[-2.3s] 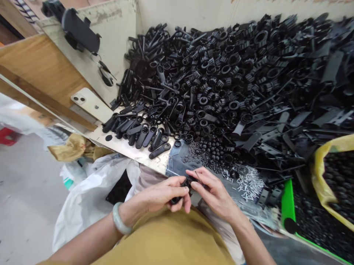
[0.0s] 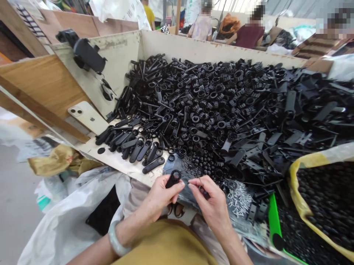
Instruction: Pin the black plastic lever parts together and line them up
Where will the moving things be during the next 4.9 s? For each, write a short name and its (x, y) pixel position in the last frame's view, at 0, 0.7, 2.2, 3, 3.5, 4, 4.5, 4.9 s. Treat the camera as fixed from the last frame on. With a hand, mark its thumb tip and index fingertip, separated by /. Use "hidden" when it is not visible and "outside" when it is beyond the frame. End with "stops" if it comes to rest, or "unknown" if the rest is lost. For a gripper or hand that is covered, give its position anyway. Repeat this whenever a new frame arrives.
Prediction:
black plastic lever with ring end: (173, 180) (177, 183) (186, 190) (187, 189) (188, 189) (187, 191) (185, 190) (183, 189)
thin metal pin tool: (201, 190) (203, 196) (202, 198) (203, 199) (201, 201) (202, 203) (194, 197) (188, 195)
left hand: (188, 181)/(181, 186) (190, 188)/(184, 193) (189, 202)/(189, 198) (191, 201)/(192, 201) (189, 198)/(191, 199) (189, 202)/(191, 202) (188, 199)/(189, 201) (187, 192)/(186, 197)
right hand: (193, 183)/(189, 186) (192, 191)/(190, 192) (193, 192)/(190, 193) (193, 191)/(189, 195) (192, 194)/(189, 194) (193, 195)/(189, 198) (192, 197)/(187, 195) (193, 197)/(186, 190)

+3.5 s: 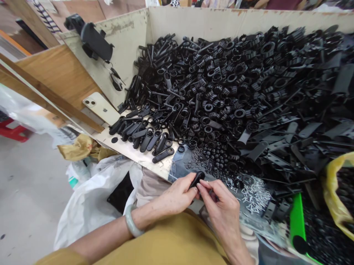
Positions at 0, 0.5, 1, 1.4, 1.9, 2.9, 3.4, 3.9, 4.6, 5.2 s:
black plastic lever with ring end: (196, 180) (195, 182) (194, 181) (192, 180) (189, 177) (190, 177) (189, 177) (186, 173) (195, 163) (194, 164)
flat black plastic lever plate: hidden hidden hidden hidden hidden hidden hidden hidden (229, 171) (204, 178)
thin metal pin tool: (211, 193) (212, 195) (203, 189) (197, 186) (197, 185) (195, 184) (191, 181) (213, 178) (265, 169) (223, 177)
left hand: (197, 189)/(200, 190) (197, 193)/(200, 193) (196, 190)/(198, 192) (196, 183)/(195, 188) (195, 180)/(195, 183) (195, 180)/(192, 186) (196, 179)/(193, 183) (197, 173)/(191, 174) (207, 170)/(198, 154) (201, 165)/(195, 154)
right hand: (201, 185)/(198, 185) (202, 186)/(198, 189) (201, 188)/(195, 185) (202, 188)/(195, 181) (207, 193)/(196, 183) (205, 194)/(191, 181) (196, 193)/(191, 180) (256, 170)/(252, 157) (248, 172)/(244, 178) (209, 178)/(205, 181)

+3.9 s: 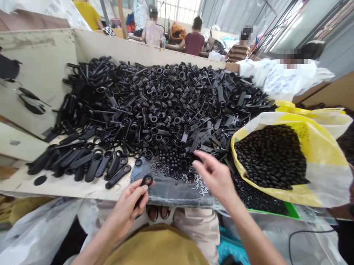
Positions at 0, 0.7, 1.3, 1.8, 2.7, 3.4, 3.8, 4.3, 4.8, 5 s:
black plastic lever with ring end: (143, 188) (148, 174) (148, 175) (151, 176) (157, 192) (155, 197) (156, 199) (118, 177) hidden hidden
flat black plastic lever plate: hidden (176, 171) (159, 185) (156, 188) (155, 196) (153, 200) (154, 202) (117, 179) hidden hidden
thin metal pin tool: (169, 181) (196, 160) (174, 178) (168, 183) (168, 181) (165, 185) (167, 191) (164, 176) (159, 129) (148, 128)
left hand: (151, 183)/(150, 187) (156, 177)/(151, 165) (153, 174)/(149, 166) (156, 176)/(158, 173) (156, 197)/(159, 203) (155, 204)/(160, 205) (155, 204)/(163, 197) (125, 176)/(129, 176) (119, 168)/(123, 157) (122, 172)/(122, 158)
right hand: (193, 163)/(191, 154) (186, 167)/(188, 172) (161, 184)/(163, 188) (160, 187)/(162, 195) (152, 191)/(157, 195) (152, 199)/(153, 195) (153, 200)/(154, 199) (154, 185)/(152, 173) (159, 134)/(157, 131) (151, 134)/(151, 130)

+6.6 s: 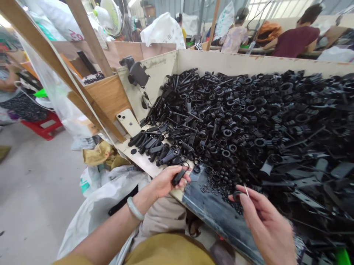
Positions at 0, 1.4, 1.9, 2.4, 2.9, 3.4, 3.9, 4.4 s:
thin metal pin tool: (247, 191) (230, 226) (229, 229) (229, 226) (240, 222) (232, 208) (230, 214) (242, 220)
black plastic lever with ring end: (179, 176) (216, 221) (217, 226) (219, 224) (220, 222) (212, 211) (210, 214) (193, 190)
small black plastic ring: (237, 196) (223, 220) (222, 224) (222, 223) (225, 221) (217, 207) (216, 210) (197, 186)
left hand: (186, 167)/(189, 171) (226, 231)/(229, 232) (227, 234)/(230, 237) (226, 232)/(227, 237) (218, 225)/(229, 223) (222, 226)/(221, 221) (223, 220)/(221, 220) (202, 196)/(200, 196)
right hand: (239, 195)/(236, 186) (235, 226)/(225, 220) (233, 232)/(225, 222) (233, 232)/(224, 223) (227, 222)/(222, 210) (223, 207)/(216, 200) (219, 214)/(214, 200) (230, 219)/(224, 208)

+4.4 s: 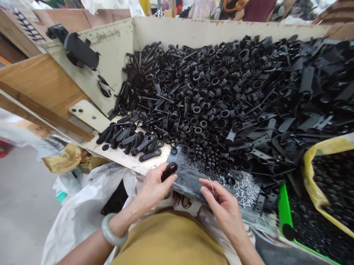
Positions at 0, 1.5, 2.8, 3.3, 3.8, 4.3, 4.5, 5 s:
thin metal pin tool: (212, 186) (193, 173) (194, 171) (184, 167) (196, 178) (204, 185) (210, 184) (209, 186)
black plastic lever with ring end: (169, 172) (172, 176) (174, 173) (166, 171) (170, 170) (180, 176) (182, 177) (184, 182)
small black plastic ring: (173, 168) (175, 171) (177, 168) (168, 166) (172, 165) (182, 171) (185, 172) (186, 174)
left hand: (178, 176)/(176, 176) (181, 177)/(179, 182) (182, 174)/(181, 180) (176, 171)/(173, 179) (184, 169)/(181, 175) (193, 178)/(189, 183) (196, 181)/(192, 186) (198, 180)/(189, 187)
right hand: (202, 188)/(198, 181) (183, 176)/(184, 180) (186, 174)/(185, 177) (187, 170)/(182, 170) (189, 174)/(185, 175) (195, 182)/(192, 183) (196, 182)/(196, 183) (202, 186)/(197, 182)

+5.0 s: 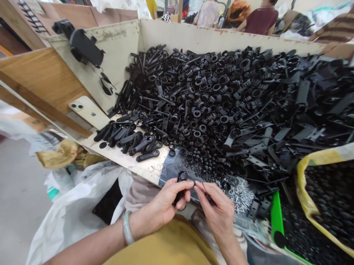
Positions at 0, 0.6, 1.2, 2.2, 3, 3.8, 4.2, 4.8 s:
thin metal pin tool: (205, 190) (210, 189) (198, 188) (186, 188) (186, 186) (185, 186) (184, 185) (186, 195)
black plastic lever with ring end: (181, 184) (182, 188) (184, 184) (180, 180) (180, 180) (179, 181) (180, 180) (171, 173)
small black plastic ring: (183, 177) (185, 179) (188, 179) (184, 177) (184, 177) (183, 177) (183, 177) (175, 169)
left hand: (195, 183)/(185, 190) (187, 199)/(192, 190) (188, 197)/(190, 191) (184, 184)/(185, 184) (184, 183)/(185, 180) (185, 184)/(185, 182) (185, 183)/(184, 182) (182, 177)/(176, 171)
right hand: (198, 189)/(194, 185) (199, 189)/(197, 187) (190, 187)/(188, 188) (192, 191)/(182, 182) (197, 193)/(185, 185) (195, 194)/(184, 187) (195, 197)/(186, 190) (197, 197)/(189, 191)

